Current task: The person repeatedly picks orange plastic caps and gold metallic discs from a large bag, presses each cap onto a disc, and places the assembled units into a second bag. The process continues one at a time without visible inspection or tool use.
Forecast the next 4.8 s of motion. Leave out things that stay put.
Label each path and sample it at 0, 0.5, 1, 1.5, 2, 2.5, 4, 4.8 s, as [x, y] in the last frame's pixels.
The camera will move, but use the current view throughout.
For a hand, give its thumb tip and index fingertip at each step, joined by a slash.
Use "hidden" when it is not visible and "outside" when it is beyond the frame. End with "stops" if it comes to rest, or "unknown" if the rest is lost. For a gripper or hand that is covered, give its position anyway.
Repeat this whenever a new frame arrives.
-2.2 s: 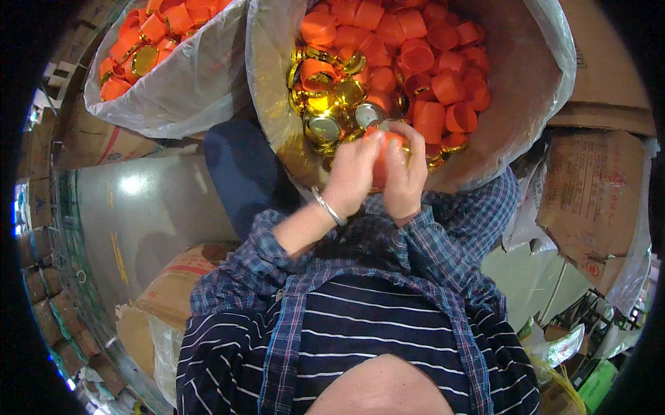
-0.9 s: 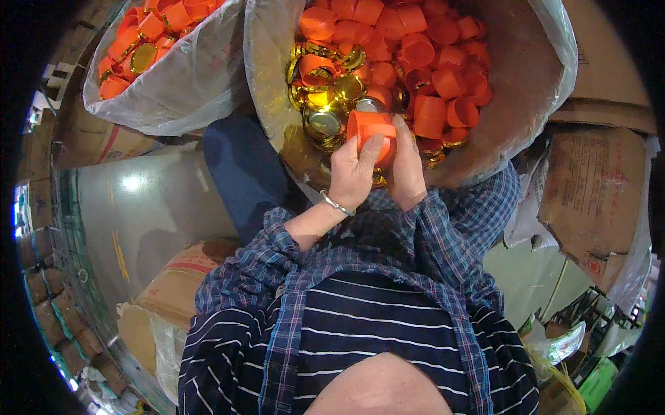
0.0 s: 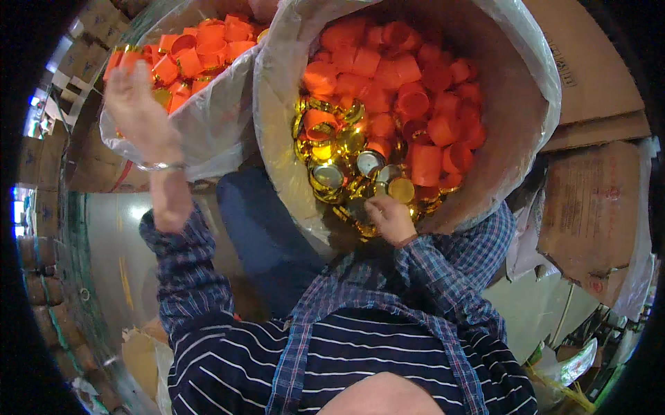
orange plastic cap: hidden hidden hidden hidden [338, 124] [333, 125] [357, 213] [366, 196]
gold metallic disc: hidden hidden hidden hidden hidden [368, 191] [376, 213] [366, 225]
left hand: [160, 63]/[151, 56] [369, 76]/[352, 50] [369, 88]/[360, 64] [349, 156]/[349, 135] [339, 155]/[336, 142] [357, 133]/[343, 134] [353, 184]/[365, 184] [378, 212]/[379, 195]
right hand: [367, 206]/[368, 202] [419, 97]/[426, 95] [401, 106]/[403, 95] [379, 167]/[396, 152] [351, 171]/[363, 157] [366, 201]/[371, 193] [371, 209]/[378, 182] [394, 178]/[378, 174]

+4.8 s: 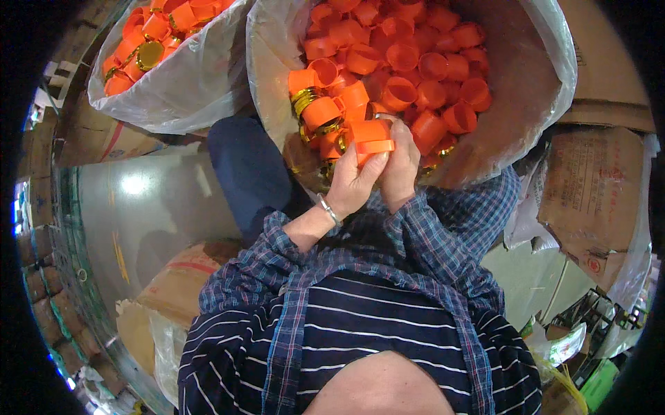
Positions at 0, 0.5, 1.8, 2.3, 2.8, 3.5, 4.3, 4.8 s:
orange plastic cap: [371, 140] [345, 180] hidden hidden hidden hidden hidden hidden
orange plastic cap: hidden hidden [354, 96] [364, 97] [357, 148] [394, 140] [421, 137] [388, 159]
gold metallic disc: hidden hidden hidden [407, 113] [392, 140] [414, 136] [411, 147] [408, 155]
left hand: [383, 157]/[384, 141] [333, 140]/[357, 143] [360, 112]/[366, 85] [346, 91]/[353, 77] [382, 144]/[394, 129] [337, 125]/[340, 127] [389, 141]/[392, 138] [379, 138]/[390, 139]
right hand: [400, 125]/[383, 121] [351, 183]/[359, 148] [368, 123]/[382, 115] [418, 104]/[421, 108] [382, 153]/[407, 137] [393, 139]/[419, 120] [442, 124]/[433, 121] [405, 151]/[407, 129]

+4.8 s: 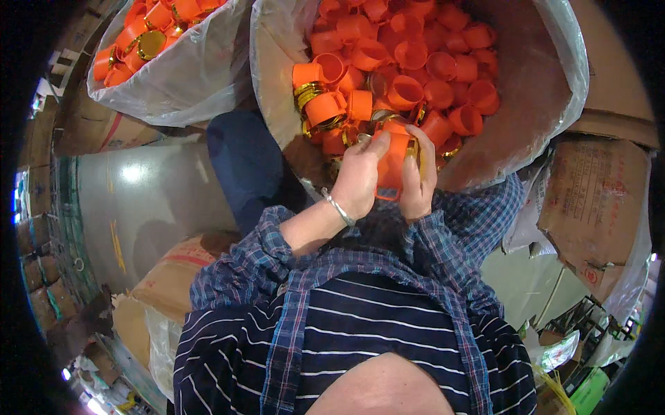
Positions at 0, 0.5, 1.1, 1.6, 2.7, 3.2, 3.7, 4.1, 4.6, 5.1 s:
orange plastic cap: [393, 161] [382, 169] [384, 159] [375, 165] [365, 151] [371, 142] [368, 141] [364, 157] [355, 144] [156, 14]
gold metallic disc: [414, 158] [397, 180] [404, 174] [390, 181] hidden [390, 138] [388, 131] [363, 135] [327, 148] [156, 32]
left hand: [384, 139]/[395, 140] [393, 188]/[381, 158] [402, 196]/[379, 143] [396, 195]/[381, 154] [359, 121]/[370, 123] [365, 127]/[363, 125] [353, 122]/[360, 119] [339, 119]/[359, 111] [313, 132]/[342, 117] [129, 19]/[118, 14]
right hand: [411, 153]/[414, 131] [408, 144]/[388, 146] [420, 131]/[389, 134] [395, 135]/[380, 139] [380, 141]/[390, 126] [386, 125]/[392, 116] [382, 124]/[386, 116] [381, 126]/[391, 102] [374, 132]/[361, 122] [379, 104]/[394, 95]

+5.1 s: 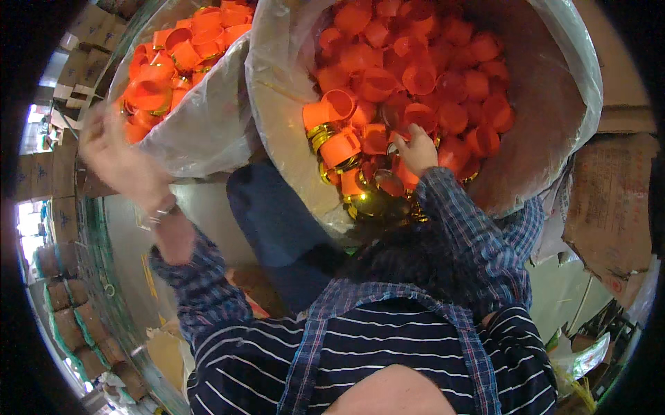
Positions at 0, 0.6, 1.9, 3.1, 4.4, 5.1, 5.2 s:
orange plastic cap: hidden [378, 84] [387, 210] [381, 215] [129, 142] stops
gold metallic disc: [398, 148] [418, 140] [407, 197] [403, 199] hidden hidden hidden
orange plastic cap: [340, 147] [340, 147] [340, 147] [340, 147] hidden [356, 133] [370, 139]
gold metallic disc: hidden hidden hidden hidden [440, 142] [437, 160] [439, 160]
left hand: [123, 102]/[111, 96] [380, 110]/[378, 102] [381, 167]/[394, 162] [365, 176]/[380, 177] [355, 161]/[354, 132] [348, 136]/[347, 129] [352, 130]/[346, 123]
right hand: [393, 137]/[407, 124] [427, 133]/[432, 131] [395, 200]/[413, 166] [393, 194]/[402, 176] [429, 148]/[437, 144] [431, 167]/[439, 159] [431, 166]/[437, 160]

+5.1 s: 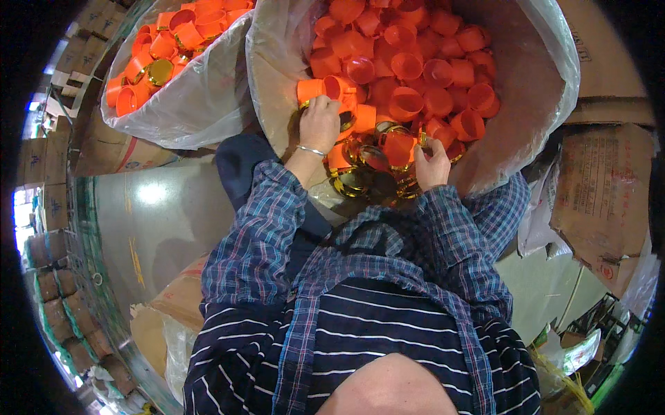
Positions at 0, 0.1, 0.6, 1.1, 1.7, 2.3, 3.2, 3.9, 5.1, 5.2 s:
orange plastic cap: [344, 112] [358, 118] [396, 141] [406, 142] [407, 142] [393, 154] [379, 156] [380, 153] [378, 153] [383, 145]
gold metallic disc: [423, 140] [424, 139] [420, 146] [429, 144] [435, 141] [418, 150] [404, 150] hidden [395, 147] [389, 159]
left hand: [336, 114]/[335, 108] [341, 108]/[335, 102] [373, 138]/[384, 139] [351, 118]/[385, 125] [401, 152]/[402, 157] [380, 138]/[394, 136] [370, 128]/[386, 130] [370, 139]/[386, 139] [360, 124]/[383, 127] [364, 127]/[385, 129]
right hand: [416, 146]/[425, 140] [416, 145]/[422, 140] [421, 135]/[419, 120] [405, 144]/[433, 126] [415, 135]/[420, 120] [407, 152]/[416, 124] [400, 148]/[400, 125] [398, 138]/[397, 129] [386, 150]/[397, 127] [395, 139]/[400, 123]

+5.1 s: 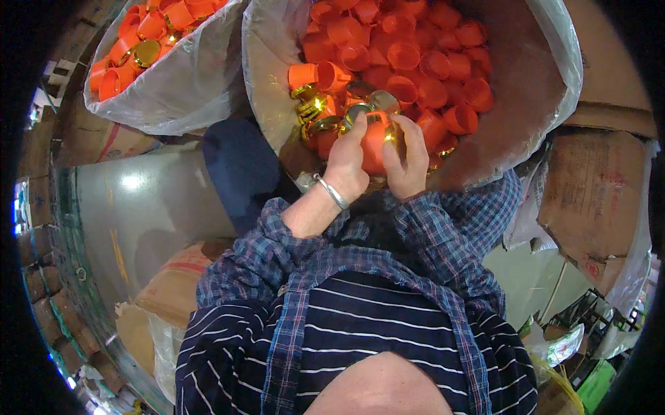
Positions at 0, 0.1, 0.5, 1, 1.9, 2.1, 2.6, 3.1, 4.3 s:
orange plastic cap: [374, 143] [380, 135] [343, 188] [351, 160] [96, 82] stops
gold metallic disc: [391, 137] [384, 150] [359, 197] [369, 161] [84, 85] stops
orange plastic cap: hidden hidden [392, 135] [392, 135] [392, 135] [377, 153] [355, 152] [364, 152] [378, 153]
gold metallic disc: [383, 102] [383, 102] [383, 102] [383, 102] [391, 103] [410, 140] [379, 151] [377, 152] [389, 163]
left hand: [357, 112]/[380, 117] [363, 116]/[383, 119] [340, 157]/[360, 161] [338, 135]/[356, 138] [341, 114]/[340, 107] [354, 117]/[370, 118] [352, 124]/[362, 125] [336, 129]/[351, 137] [382, 131]/[383, 126]
right hand: [384, 140]/[396, 117] [393, 129]/[398, 113] [350, 210]/[348, 175] [350, 163]/[373, 137] [399, 98]/[400, 96] [413, 133]/[399, 119] [364, 166]/[387, 133] [368, 157]/[382, 119] [399, 119]/[384, 120]

